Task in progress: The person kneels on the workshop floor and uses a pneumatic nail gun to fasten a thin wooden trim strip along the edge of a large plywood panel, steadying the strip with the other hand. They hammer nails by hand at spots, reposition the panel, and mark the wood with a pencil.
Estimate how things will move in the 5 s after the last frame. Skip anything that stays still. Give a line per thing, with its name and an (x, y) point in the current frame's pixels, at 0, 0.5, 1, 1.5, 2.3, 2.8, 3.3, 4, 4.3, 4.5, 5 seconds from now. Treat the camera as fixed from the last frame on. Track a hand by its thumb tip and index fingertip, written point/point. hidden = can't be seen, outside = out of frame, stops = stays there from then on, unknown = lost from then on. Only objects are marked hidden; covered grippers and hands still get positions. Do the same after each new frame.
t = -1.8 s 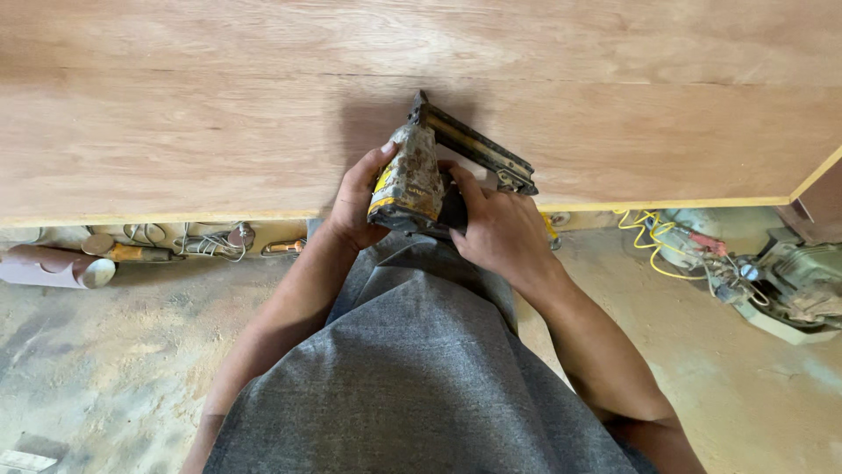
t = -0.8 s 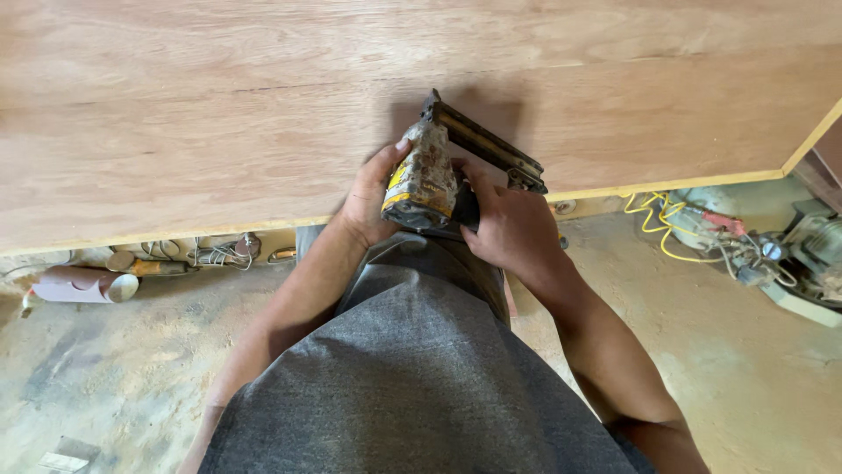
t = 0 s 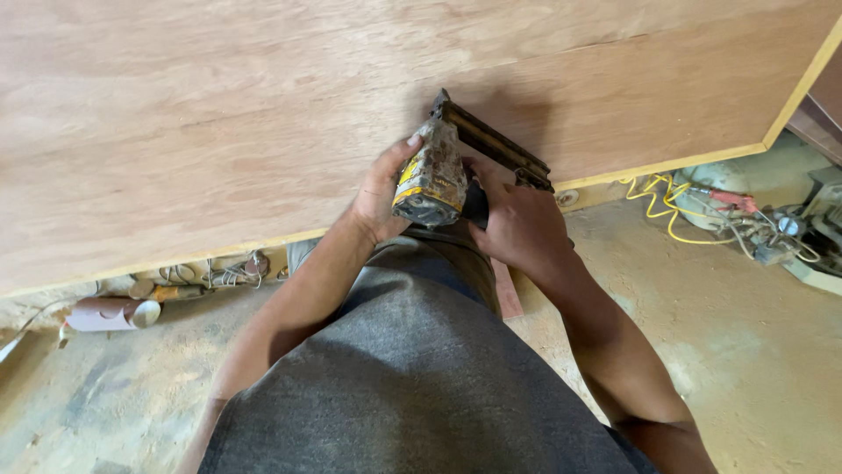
pneumatic nail gun: (450, 171) (464, 162) (485, 156) (518, 155) (553, 144) (588, 137) (636, 128) (682, 117) (703, 111) (721, 109) (747, 104)
left hand: (413, 138)/(450, 146) (429, 129)/(470, 144) (453, 124)/(492, 139) (485, 122)/(514, 133) (530, 108)/(556, 121) (568, 101)/(593, 116) (621, 88)/(644, 107) (683, 73)/(693, 94) (715, 66)/(721, 86) (731, 61)/(741, 85) (763, 55)/(770, 78)
right hand: (466, 223)/(470, 155) (469, 214)/(484, 149) (490, 207)/(504, 143) (527, 214)/(539, 140) (559, 203)/(575, 134) (583, 196)/(610, 126) (621, 190)/(662, 111) (665, 178)/(702, 110) (683, 171)/(720, 113) (696, 166)/(737, 108) (723, 163)/(760, 109)

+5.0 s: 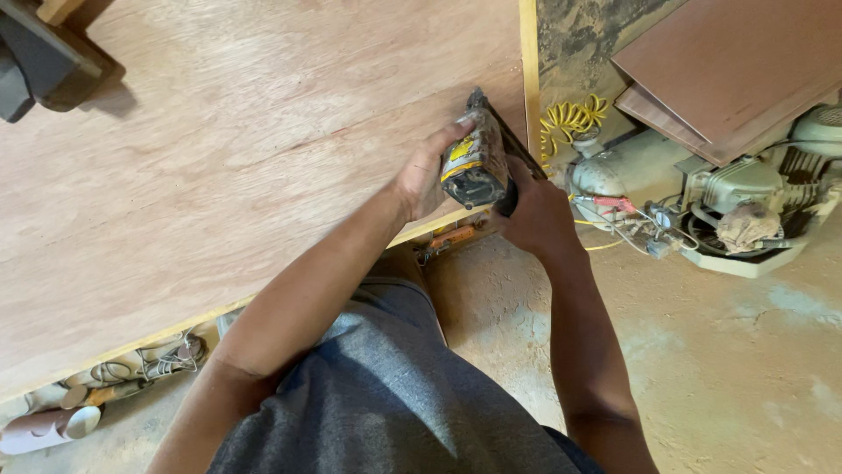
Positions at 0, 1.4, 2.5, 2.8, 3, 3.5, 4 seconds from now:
pneumatic nail gun: (485, 158) (482, 202) (477, 173) (459, 178) (447, 185) (409, 199) (386, 210)
left hand: (465, 122)/(491, 136) (434, 205)/(434, 179) (398, 214)/(389, 176) (379, 220)/(371, 181) (368, 227)/(361, 188) (334, 241)/(327, 203) (309, 253)/(299, 213)
right hand: (494, 208)/(507, 157) (469, 238)/(475, 209) (469, 184)/(462, 166) (451, 190)/(447, 176) (439, 197)/(433, 181) (400, 212)/(393, 195) (384, 221)/(379, 207)

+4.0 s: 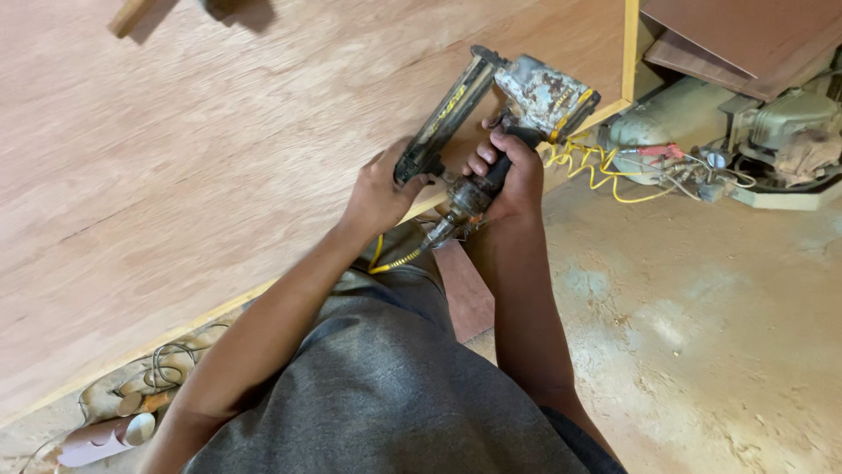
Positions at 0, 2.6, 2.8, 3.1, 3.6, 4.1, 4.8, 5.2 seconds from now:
pneumatic nail gun: (497, 128) (587, 16) stops
claw hammer: hidden hidden hidden (487, 164) (476, 114) (476, 106) (453, 106) (449, 95)
right hand: (498, 138)/(488, 127) (356, 194)/(363, 136) (343, 237)/(327, 186) (445, 178)/(439, 182) (471, 114)/(467, 133) (469, 110)/(469, 134) (442, 108)/(448, 131) (448, 95)/(442, 107)

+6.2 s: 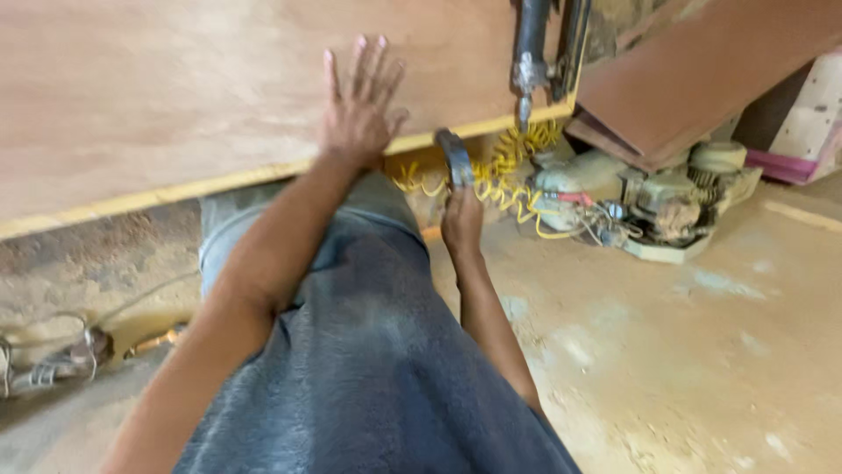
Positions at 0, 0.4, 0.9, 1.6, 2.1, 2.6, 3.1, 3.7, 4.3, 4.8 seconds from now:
claw hammer: (458, 182) (464, 162) (454, 158) (436, 160) (417, 157) (376, 150) (338, 144) (236, 163) (209, 165) (202, 167)
left hand: (412, 111)/(406, 51) (406, 112)/(398, 57) (399, 113)/(391, 59) (341, 125)/(311, 125) (345, 124)/(319, 127) (205, 133)/(177, 149) (186, 134)/(162, 150) (42, 152)/(24, 166) (47, 154)/(40, 172) (48, 155)/(41, 172)
right hand: (457, 177)/(449, 179) (466, 164)/(455, 181) (450, 156)/(442, 173) (429, 160)/(426, 176) (414, 159)/(414, 166) (379, 163)/(378, 174) (335, 152)/(348, 164) (237, 171)/(257, 177) (206, 175)/(238, 189) (197, 179)/(228, 189)

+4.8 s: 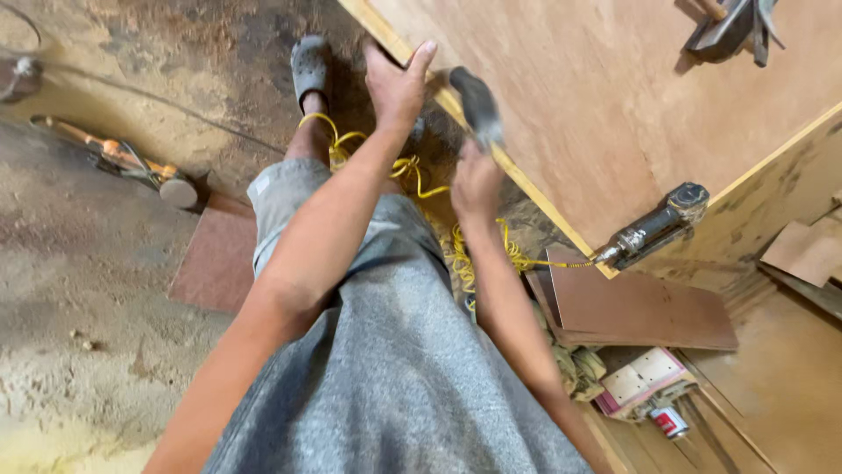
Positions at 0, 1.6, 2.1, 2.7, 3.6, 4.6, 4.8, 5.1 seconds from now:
claw hammer: (479, 132) outside outside (383, 9) outside outside outside outside
right hand: (476, 137)/(463, 154) outside/(380, 19) outside/(372, 10) (376, 7)/(378, 52) outside outside outside outside

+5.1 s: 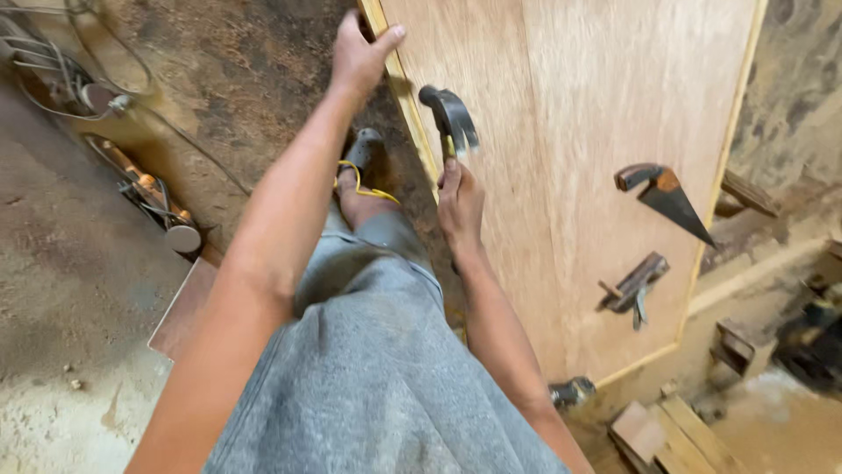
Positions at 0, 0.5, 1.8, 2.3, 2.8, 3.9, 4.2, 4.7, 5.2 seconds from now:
claw hammer: (451, 145) (441, 117) outside outside (453, 305) (442, 347) (452, 358) (500, 384) (591, 359)
left hand: (417, 10)/outside (411, 12)/outside outside unknown
right hand: (452, 150)/(440, 175) (440, 119)/(435, 138) outside/(380, 3) outside (455, 306)/(423, 315) (440, 352)/(426, 349) (446, 367)/(439, 362) (501, 384)/(487, 377) (605, 369)/(595, 362)

